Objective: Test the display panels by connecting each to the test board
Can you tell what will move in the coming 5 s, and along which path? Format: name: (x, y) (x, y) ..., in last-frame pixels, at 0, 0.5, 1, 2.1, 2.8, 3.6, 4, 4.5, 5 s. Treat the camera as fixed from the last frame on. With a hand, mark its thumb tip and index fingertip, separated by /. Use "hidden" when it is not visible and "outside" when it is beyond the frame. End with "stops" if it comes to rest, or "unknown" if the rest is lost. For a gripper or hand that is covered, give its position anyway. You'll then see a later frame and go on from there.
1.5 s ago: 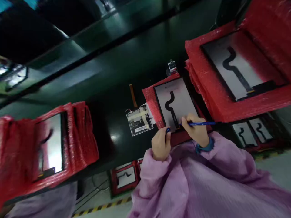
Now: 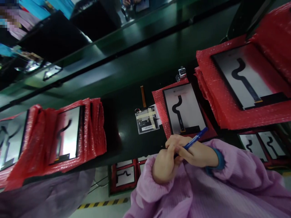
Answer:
blue pen: (192, 142) (192, 86) (195, 88) stops
orange flex cable: (143, 96) (143, 96) (142, 92) (151, 99) (157, 108) (158, 109) (159, 108) (160, 108) (152, 108)
left hand: (182, 158)/(175, 135) (174, 134)/(175, 125) (145, 99)/(142, 93) (152, 98)/(152, 101) (158, 110)/(158, 112) (160, 109)/(159, 112) (162, 109)/(160, 112) (163, 109)/(161, 111) (152, 123)/(153, 119)
right hand: (175, 148)/(171, 155) (194, 94)/(199, 84) (173, 108)/(172, 96) (168, 100)/(162, 97) (165, 110)/(169, 113) (164, 110)/(168, 113) (164, 110)/(168, 112) (164, 110)/(166, 113) (165, 105)/(164, 106)

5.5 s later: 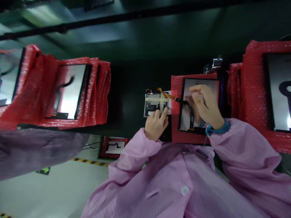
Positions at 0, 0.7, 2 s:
display panel with black ribbon cable: (199, 105) (201, 107) (171, 93)
left hand: (165, 116)/(166, 108) (183, 128)/(186, 119) (153, 92)/(157, 84)
right hand: (194, 93)/(190, 93) (217, 127)/(222, 119) (191, 117)/(194, 100)

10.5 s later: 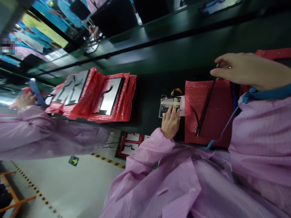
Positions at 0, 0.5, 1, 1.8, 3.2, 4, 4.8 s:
red bubble wrap sleeve: (209, 113) (209, 113) (209, 113) (209, 113) (209, 113) (209, 113) (211, 107)
orange flex cable: (176, 91) (176, 91) (176, 91) (184, 94) (183, 101) (174, 86) (174, 86)
left hand: (178, 117)/(179, 110) (188, 129)/(191, 120) (185, 127)/(189, 116) (184, 94)/(184, 93) (184, 100)/(183, 104) (201, 133)/(200, 116) (202, 126)/(184, 111)

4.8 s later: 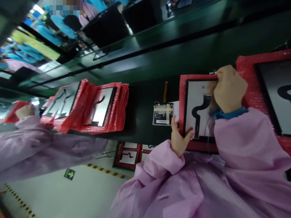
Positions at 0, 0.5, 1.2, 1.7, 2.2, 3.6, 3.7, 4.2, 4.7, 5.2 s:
display panel with black ribbon cable: (201, 110) (136, 100) (101, 106) stops
red bubble wrap sleeve: (199, 114) (139, 105) (104, 109) (100, 108) stops
display panel with black ribbon cable: (277, 97) (277, 97) (277, 97) (277, 97) outside (212, 126) (212, 123) (201, 115) (197, 112) (197, 112)
red bubble wrap sleeve: (269, 100) (269, 100) (269, 100) (269, 100) outside (207, 125) (207, 124) (201, 118) (197, 113) (197, 113)
left hand: (194, 131)/(177, 116) (122, 114)/(118, 106) (95, 116)/(93, 114) (186, 138)/(194, 136) (253, 129)/(247, 125) (188, 125)/(192, 127) (185, 124)/(192, 126) (186, 126)/(187, 124) (171, 114)/(171, 109) (166, 98)/(161, 86)
right hand: (218, 76)/(212, 76) (203, 84)/(200, 80) (188, 100)/(185, 96) (238, 134)/(259, 122) (257, 141)/(262, 143) (229, 142)/(233, 131) (229, 139)/(232, 128) (215, 125)/(217, 118) (201, 116)/(200, 107) (189, 117)/(194, 98)

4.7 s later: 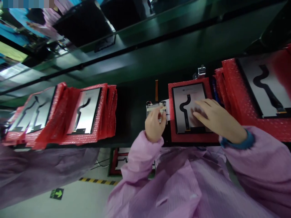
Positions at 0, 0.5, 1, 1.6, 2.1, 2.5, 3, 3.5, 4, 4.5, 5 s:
orange flex cable: (156, 90) (153, 93) (154, 86) (160, 91) (163, 96) (167, 101) (170, 105) (170, 105) (171, 105) (170, 107) (163, 101)
left hand: (165, 112)/(164, 107) (158, 96)/(152, 84) (155, 86)/(159, 89) (161, 91)/(164, 95) (163, 94)/(165, 100) (168, 100)/(166, 105) (170, 105)/(169, 109) (171, 105)/(170, 109) (173, 105)/(171, 109) (174, 107)/(171, 110) (163, 118)/(164, 114)
right hand: (195, 111)/(192, 102) (182, 113)/(186, 94) (183, 112)/(184, 95) (179, 114)/(178, 98) (181, 107)/(187, 87) (179, 102)/(179, 110) (174, 107)/(175, 111) (174, 107)/(175, 111) (174, 107)/(174, 111) (173, 109)/(173, 111) (178, 101)/(174, 99)

